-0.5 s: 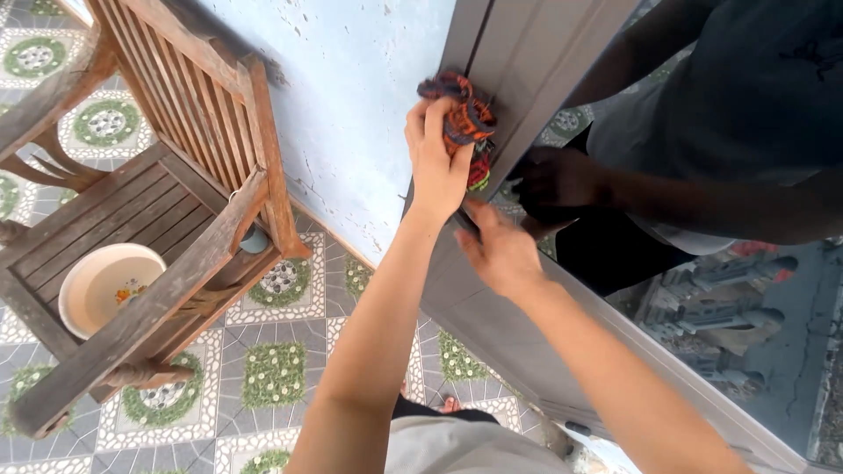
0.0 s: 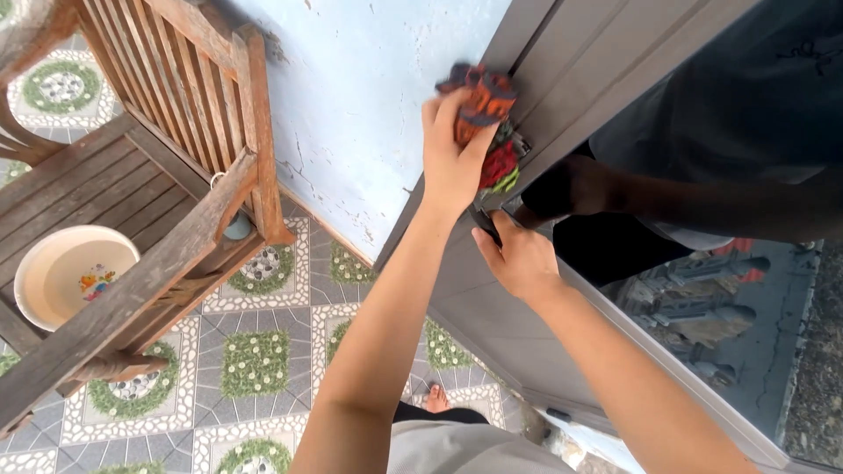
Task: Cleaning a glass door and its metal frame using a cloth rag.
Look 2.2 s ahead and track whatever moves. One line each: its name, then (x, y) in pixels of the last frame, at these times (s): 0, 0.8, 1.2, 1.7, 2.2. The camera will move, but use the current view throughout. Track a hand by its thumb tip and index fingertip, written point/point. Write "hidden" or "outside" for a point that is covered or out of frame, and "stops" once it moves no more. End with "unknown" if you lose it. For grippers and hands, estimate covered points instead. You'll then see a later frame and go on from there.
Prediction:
dark orange patterned cloth rag: (486, 116) (463, 187) (470, 185) (450, 231) (435, 211)
left hand: (486, 130)/(467, 99) (453, 216)/(468, 186) (458, 217)/(473, 180) (444, 235)/(438, 210) (441, 220)/(430, 193)
right hand: (477, 233)/(490, 222) (484, 234)/(489, 230) (535, 237)/(512, 232) (538, 247)/(517, 235) (544, 256)/(519, 244)

